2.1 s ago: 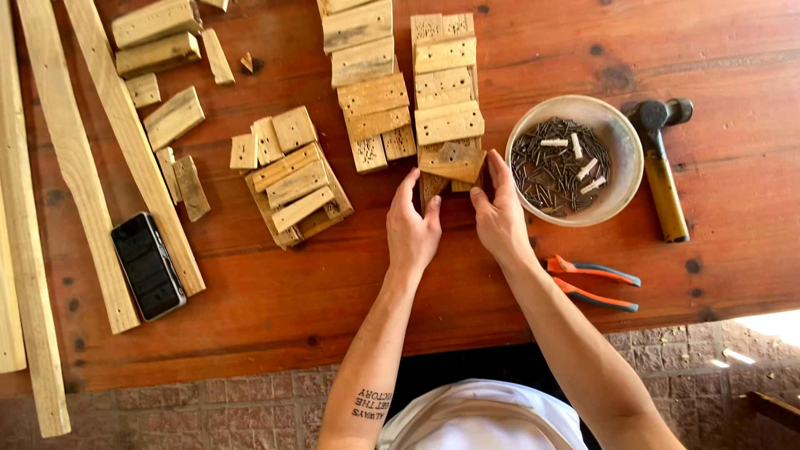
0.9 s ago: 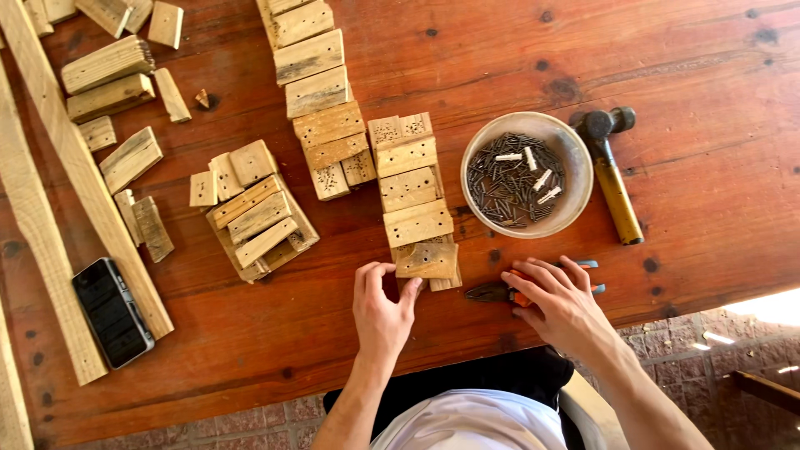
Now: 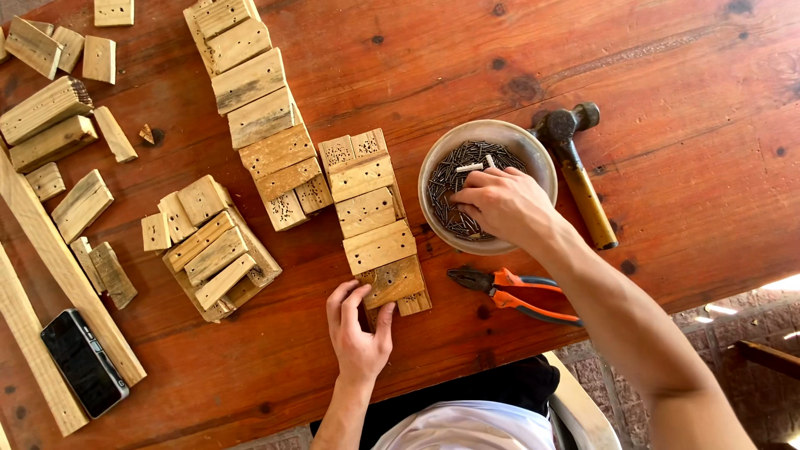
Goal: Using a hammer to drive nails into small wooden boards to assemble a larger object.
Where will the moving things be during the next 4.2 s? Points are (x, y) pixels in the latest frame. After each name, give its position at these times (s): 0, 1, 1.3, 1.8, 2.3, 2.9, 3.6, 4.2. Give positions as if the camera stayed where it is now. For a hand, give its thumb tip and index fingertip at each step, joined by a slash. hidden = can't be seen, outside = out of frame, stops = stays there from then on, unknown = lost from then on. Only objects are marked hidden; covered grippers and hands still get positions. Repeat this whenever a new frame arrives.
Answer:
left hand: (389, 304)/(366, 288) (387, 304)/(364, 289) (383, 307)/(360, 292) (384, 305)/(365, 293) (384, 305)/(365, 293) (383, 305)/(365, 295) (383, 305)/(364, 293) (402, 297)/(394, 285)
right hand: (460, 207)/(454, 198) (455, 237)/(449, 228) (423, 274)/(407, 267) (420, 279)/(402, 282) (412, 278)/(406, 288) (405, 280)/(403, 289) (404, 283)/(398, 287) (578, 206)/(606, 190)

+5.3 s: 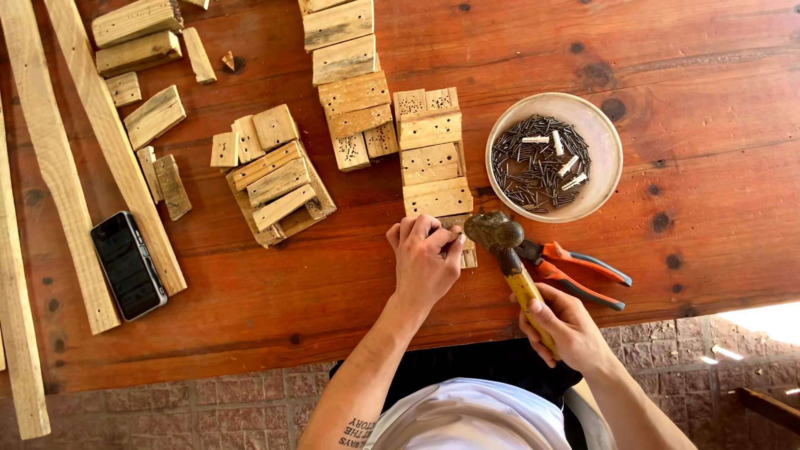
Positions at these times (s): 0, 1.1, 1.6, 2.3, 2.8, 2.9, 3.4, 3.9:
ball-peen hammer with yellow handle: (512, 265) (528, 281) (492, 268) (541, 290) (574, 285) (575, 286) (570, 281) (569, 283)
left hand: (460, 235)/(458, 242) (448, 253)/(443, 245) (446, 253)/(444, 245) (468, 244)/(464, 233) (507, 171)/(507, 173) (510, 171)/(507, 177) (511, 174)/(511, 176) (519, 159)/(521, 158)
right hand: (531, 301)/(512, 305) (550, 321)/(519, 310) (514, 304)/(504, 313) (527, 333)/(535, 335) (545, 321)/(546, 331) stops

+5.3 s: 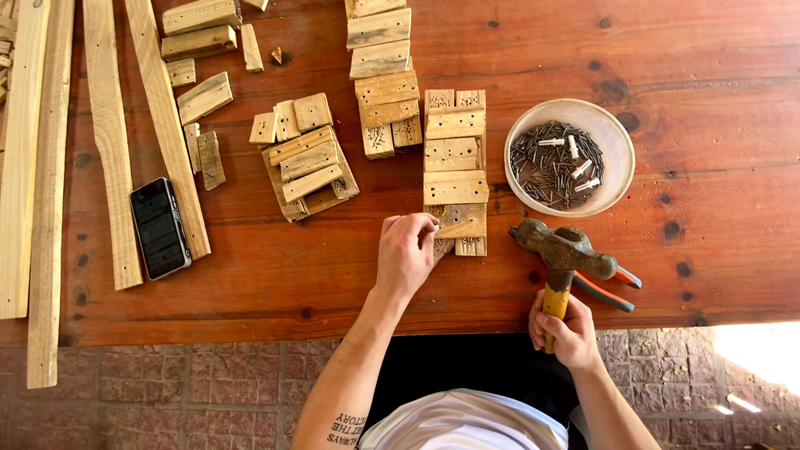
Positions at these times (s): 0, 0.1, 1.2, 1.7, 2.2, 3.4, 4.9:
ball-peen hammer with yellow handle: (560, 274) (558, 272) (494, 247) (495, 242) (502, 268) (608, 275) (596, 262)
wooden slat assembly with pointed end: (455, 172) (455, 172) (457, 171) (459, 169) (456, 172) (472, 156) (472, 156)
small dark nail: hidden hidden hidden hidden hidden (548, 176) (504, 176)
left hand: (433, 229)/(432, 233) (434, 230)/(435, 234) (432, 235)/(425, 212) (438, 237)/(429, 218) (436, 241)/(438, 218) (542, 180)/(543, 177) (510, 185)/(508, 176)
right hand: (537, 315)/(534, 311) (536, 314)/(533, 310) (508, 278)/(503, 299) (507, 274)/(504, 300) (515, 293)/(499, 303) (600, 299)/(562, 294) (595, 287)/(559, 287)

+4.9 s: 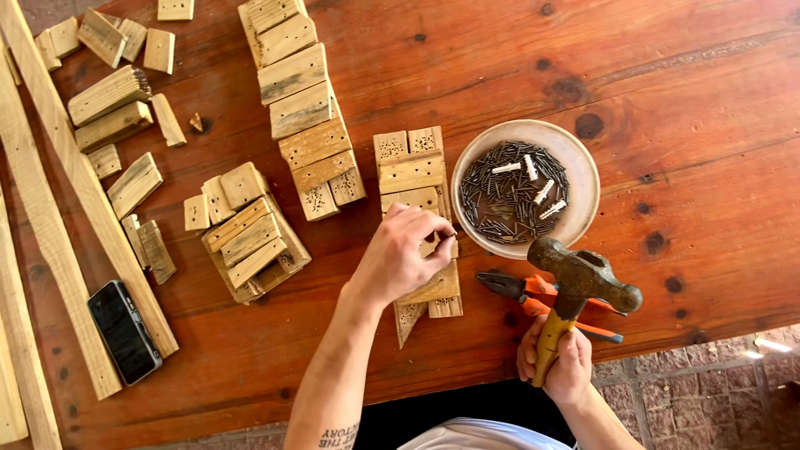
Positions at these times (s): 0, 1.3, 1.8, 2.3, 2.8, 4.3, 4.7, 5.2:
ball-peen hammer with yellow handle: (569, 302) (492, 276) (494, 276) (503, 276) (496, 286) (585, 317) (580, 310) (557, 296)
wooden slat assembly with pointed end: (414, 210) (409, 222) (399, 236) (396, 239) (391, 239) (455, 208) (455, 208) (385, 238)
small dark nail: (448, 236) (432, 243) hidden hidden hidden hidden hidden hidden
left hand: (456, 244)/(451, 236) (444, 249)/(438, 239) (429, 264)/(433, 251) (423, 270)/(430, 262) (422, 269)/(429, 260) (514, 213)/(520, 218) (469, 207)/(481, 192) (398, 262)/(399, 255)
right hand: (568, 337)/(534, 331) (502, 310)/(503, 328) (508, 314)/(504, 331) (520, 310)/(512, 331) (509, 319)/(499, 329) (577, 347)/(538, 340) (572, 342)/(534, 335) (555, 331)/(524, 328)

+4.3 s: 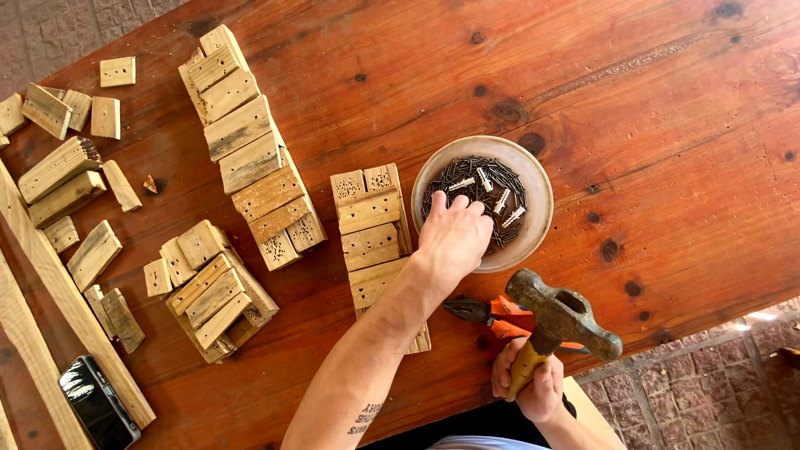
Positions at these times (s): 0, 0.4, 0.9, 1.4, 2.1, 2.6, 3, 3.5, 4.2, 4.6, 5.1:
ball-peen hammer with yellow handle: (549, 333) (543, 326) (519, 315) (439, 307) (406, 306) (399, 313) (400, 334) (403, 315) (405, 301) (403, 306) (404, 324)
wooden slat assembly with pointed end: (375, 252) (375, 252) (329, 295) (318, 310) (314, 306) (321, 300) (329, 292) (336, 290) (348, 274) (353, 270) (353, 280)
left hand: (471, 235)/(478, 238) (419, 242)/(427, 228) (362, 301)/(361, 294) (361, 296)/(347, 287) (360, 301)/(342, 292) (360, 302)/(343, 288) (361, 306)/(346, 279) (362, 305)/(358, 293) (366, 297)/(362, 296) (363, 296)/(360, 296) (362, 305)/(352, 288)
right hand: (542, 366)/(509, 361) (538, 361)/(504, 355) (520, 352)/(494, 349) (452, 337)/(454, 353) (429, 332)/(422, 340) (428, 343)/(421, 351) (417, 369)/(427, 384) (427, 341)/(433, 363) (432, 327)/(428, 339) (427, 332)/(425, 343) (423, 360)/(416, 372)

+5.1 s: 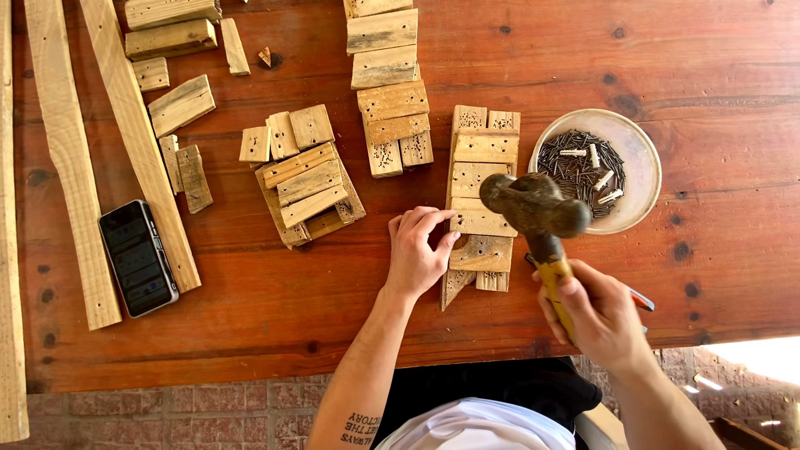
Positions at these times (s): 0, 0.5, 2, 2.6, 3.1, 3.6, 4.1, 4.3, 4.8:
ball-peen hammer with yellow handle: (544, 243) (529, 248) (530, 254) (584, 292) (613, 299) (636, 299) (629, 296) stops
left hand: (456, 235)/(453, 217) (457, 232)/(453, 216) (453, 236)/(467, 219) (461, 248)/(469, 233) (491, 223)/(481, 199) (549, 192)/(550, 197) (553, 176)/(555, 185) (551, 184)/(552, 191) (561, 189)/(558, 198)
right hand: (563, 275)/(536, 292) (547, 281)/(532, 298) (548, 283)/(528, 302) (594, 320)/(555, 314) (618, 323)/(572, 319) (637, 325)/(587, 317) (633, 322)/(582, 314) stops

